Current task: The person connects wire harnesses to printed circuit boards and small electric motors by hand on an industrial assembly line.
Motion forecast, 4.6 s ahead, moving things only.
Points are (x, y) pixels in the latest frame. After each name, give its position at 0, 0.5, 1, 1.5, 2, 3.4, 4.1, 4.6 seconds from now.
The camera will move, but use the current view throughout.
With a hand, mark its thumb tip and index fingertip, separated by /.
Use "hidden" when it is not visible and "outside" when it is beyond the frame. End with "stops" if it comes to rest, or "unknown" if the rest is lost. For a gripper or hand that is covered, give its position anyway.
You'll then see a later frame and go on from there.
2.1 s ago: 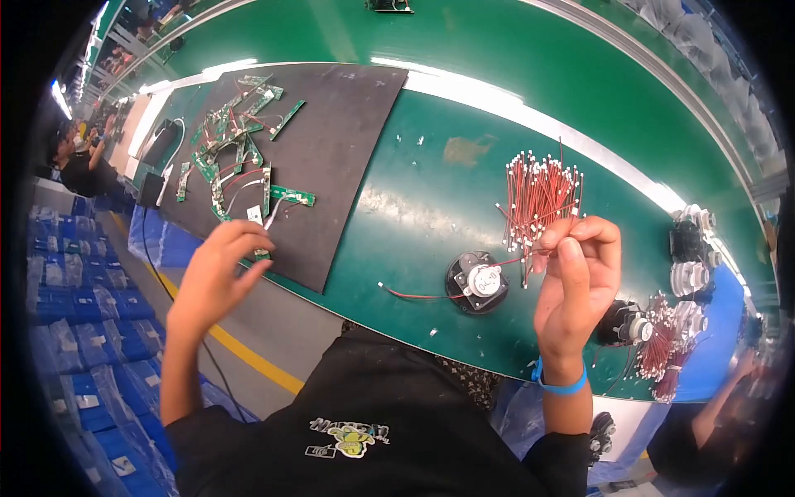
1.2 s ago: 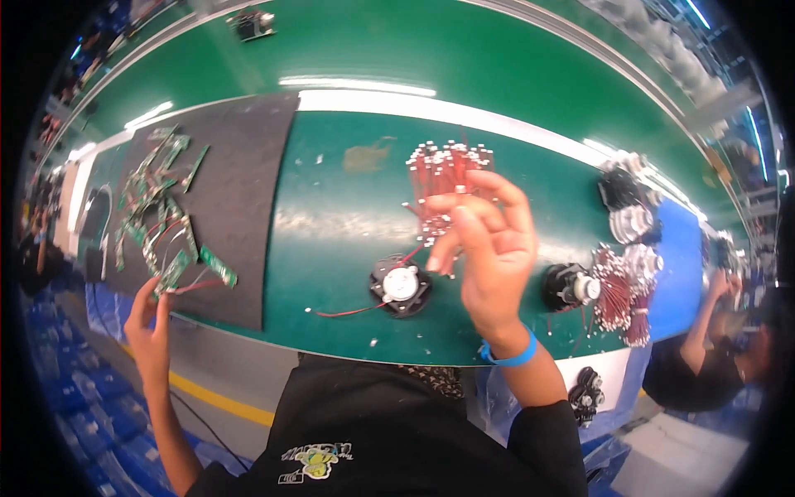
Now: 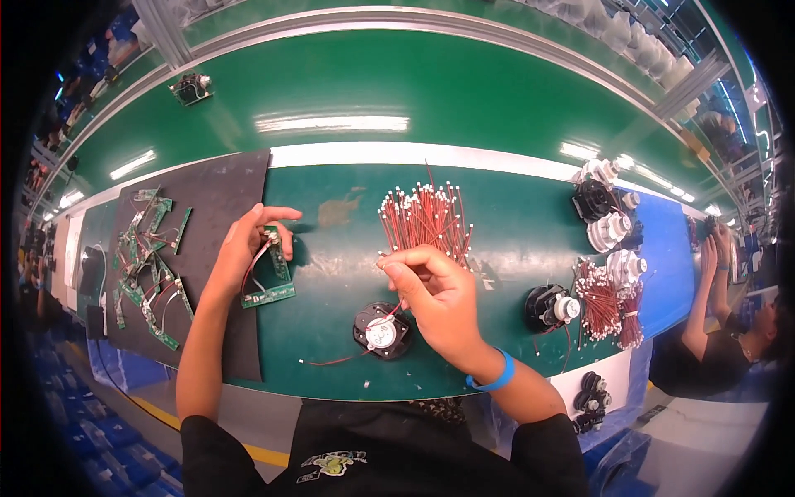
pair of green circuit boards joined by wires: (273, 261) (252, 255) (283, 259) (330, 317) (323, 325) (276, 265) (274, 269) (282, 274)
left hand: (265, 205)/(297, 217) (243, 237)/(254, 191) (288, 252)/(302, 230) (317, 344)/(340, 295) (335, 366)/(352, 312) (256, 245)/(293, 251) (244, 243)/(280, 246) (260, 252)/(295, 255)
right hand: (389, 271)/(383, 266) (390, 276)/(386, 272) (387, 280)/(384, 273) (345, 331)/(346, 315) (348, 338)/(343, 320) (370, 357)/(351, 336) (372, 297)/(368, 276) (388, 295)/(389, 270)

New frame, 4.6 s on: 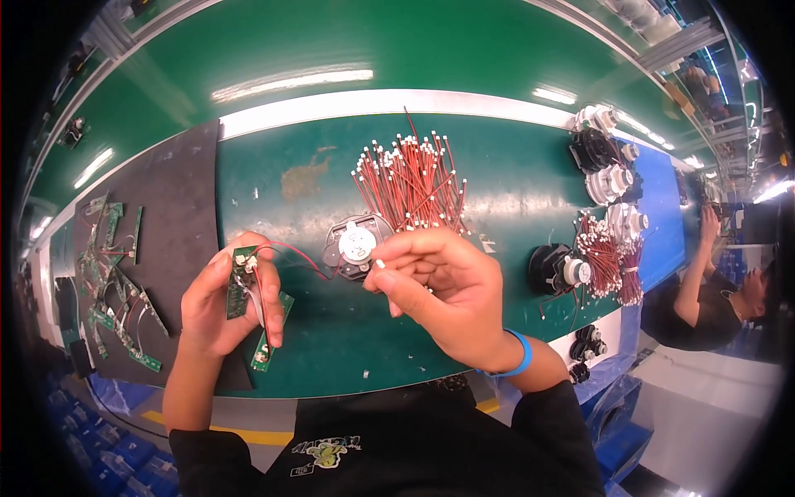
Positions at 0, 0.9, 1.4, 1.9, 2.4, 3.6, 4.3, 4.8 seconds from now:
pair of green circuit boards joined by wires: (245, 288) (280, 300) (300, 304) (302, 295) (300, 293) (300, 305) (323, 329) (327, 326)
left hand: (220, 248)/(262, 243) (261, 264)/(307, 250) (290, 252)/(331, 244) (290, 242)/(338, 256) (291, 243)/(336, 258) (296, 250)/(340, 270) (327, 285)/(364, 299) (326, 285)/(375, 278)
right hand: (381, 281)/(379, 250) (344, 335)/(337, 313) (370, 327)/(357, 321) (380, 296)/(372, 296) (368, 307)/(360, 308) (363, 337)/(356, 330) (367, 322)/(356, 317) (364, 317)/(356, 308)

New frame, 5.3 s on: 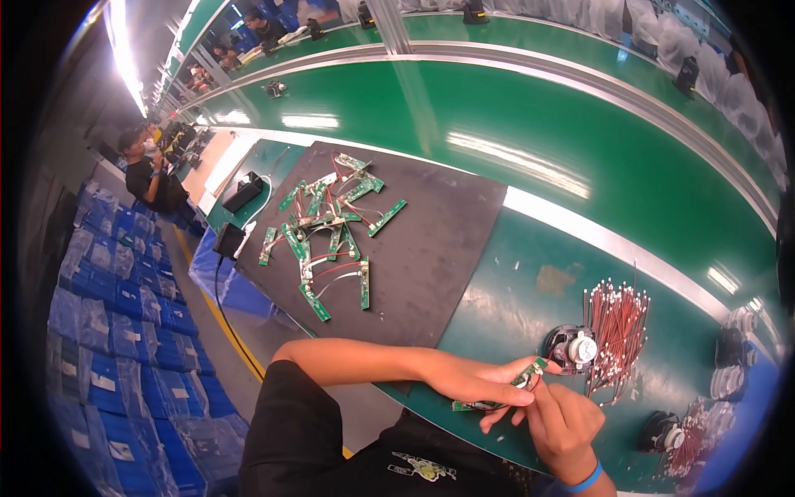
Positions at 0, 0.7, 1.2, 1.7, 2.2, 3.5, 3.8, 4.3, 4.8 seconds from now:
black round motor assembly with silver cap and red wires: (570, 349) (570, 349) (570, 349) (570, 349) (570, 349) (570, 349) (570, 349) (570, 349) (530, 319)
pair of green circuit boards joined by wires: (519, 380) (510, 387) (509, 396) (483, 394) (481, 390) (480, 390) (481, 389) (473, 388) (426, 264)
left hand: (534, 390)/(559, 367) (535, 360)/(558, 373) (532, 375)/(549, 382) (516, 378)/(529, 383) (512, 384)/(529, 375) (518, 381)/(530, 376) (514, 378)/(528, 376) (505, 379)/(518, 379) (452, 255)/(471, 260)
right hand: (537, 400)/(541, 385) (535, 397)/(545, 385) (539, 395)/(545, 388) (535, 405)/(545, 387) (534, 406)/(545, 383) (526, 406)/(538, 388) (539, 397)/(550, 377) (530, 398)/(542, 376) (517, 403)/(530, 388)

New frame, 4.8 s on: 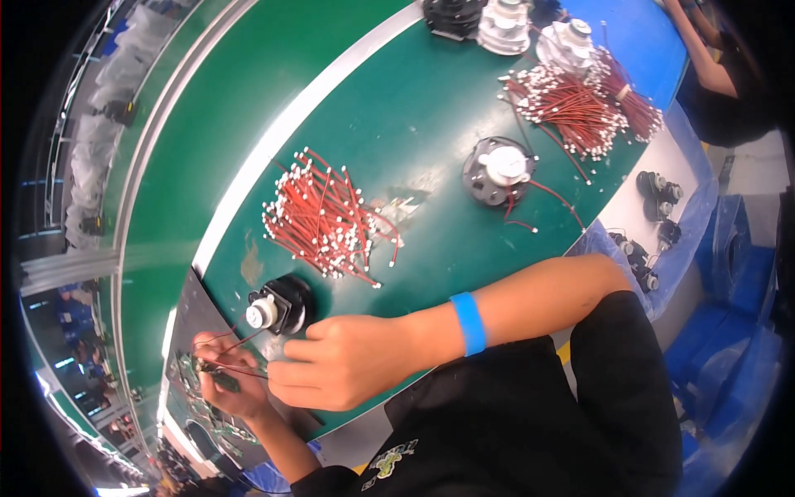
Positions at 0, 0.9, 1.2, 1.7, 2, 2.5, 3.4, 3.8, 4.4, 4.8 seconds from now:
black round motor assembly with silver cap and red wires: (280, 307) (148, 178) stops
pair of green circuit boards joined by wires: (220, 375) (170, 167) stops
black round motor assembly with silver cap and red wires: (499, 170) (499, 170) (485, 180) (253, 340) (282, 358) (280, 369) (286, 374) stops
pair of green circuit boards joined by wires: hidden hidden hidden hidden hidden hidden hidden (163, 338) (214, 337) (253, 336)
left hand: (197, 375)/(210, 353) (282, 130)/(262, 62) (484, 220)/(500, 137) (285, 346)/(218, 304) (322, 357)/(251, 325) (327, 362)/(252, 333) (174, 351)/(177, 346) (137, 345)/(132, 334) (169, 320)/(186, 288) (236, 330)/(249, 297)
right hand: (313, 383)/(294, 374) (321, 379)/(308, 370) (317, 413)/(305, 403) (296, 370)/(273, 352) (331, 357)/(297, 344) (309, 325)/(299, 312) (277, 357)/(280, 352) (280, 349)/(279, 352) (280, 346)/(267, 336) (286, 313)/(286, 306)

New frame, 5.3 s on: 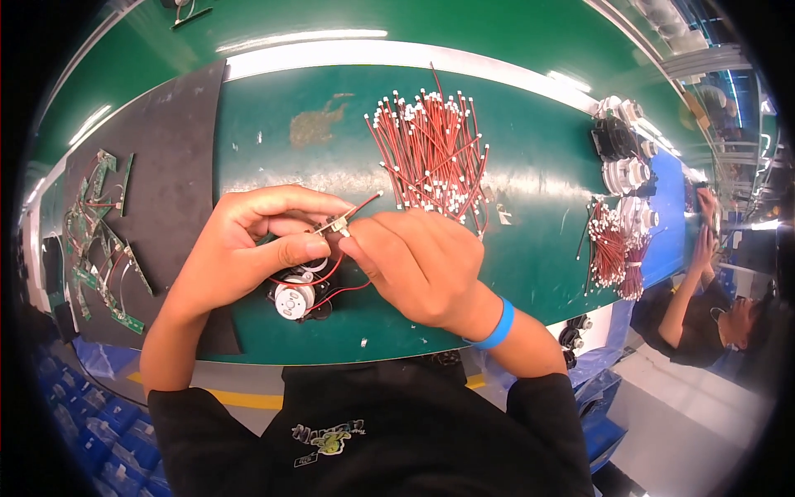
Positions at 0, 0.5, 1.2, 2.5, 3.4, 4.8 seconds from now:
pair of green circuit boards joined by wires: (323, 231) (327, 230) (317, 228) (285, 244) stops
left hand: (320, 251)/(336, 212) (325, 263)/(340, 212) (319, 246)/(338, 206) (268, 227)/(330, 205) (300, 223)/(332, 194) (292, 241)/(319, 199)
right hand: (353, 238)/(365, 228) (363, 236)/(370, 220) (357, 236)/(355, 205) (339, 246)/(341, 231) (347, 242)/(355, 235) (340, 250)/(350, 232)

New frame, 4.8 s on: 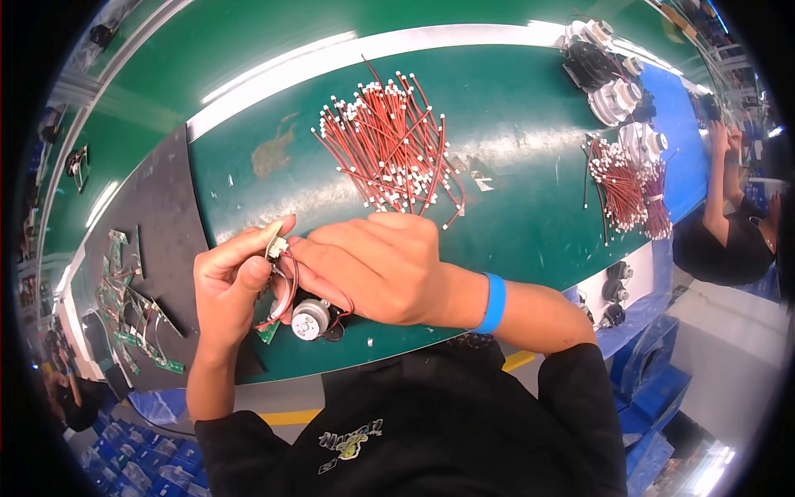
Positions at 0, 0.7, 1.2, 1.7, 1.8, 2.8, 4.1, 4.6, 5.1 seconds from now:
black round motor assembly with silver cap and red wires: (317, 319) (223, 182) outside outside stops
pair of green circuit boards joined by wires: (273, 267) (105, 205) (224, 11) (137, 72) stops
left hand: (261, 266)/(285, 221) (48, 149)/(71, 115) outside (249, 123)/(236, 83) (267, 136)/(259, 90) (339, 263)/(310, 205) (331, 261)/(306, 209) (331, 264)/(307, 213) (326, 280)/(319, 224)
right hand: (311, 262)/(308, 245) (301, 289)/(286, 256) (313, 255)/(296, 229) (311, 258)/(299, 239) (315, 257)/(303, 237) (576, 300)/(582, 313) (584, 290)/(582, 299) (562, 281)/(566, 296) (572, 293)/(565, 309)

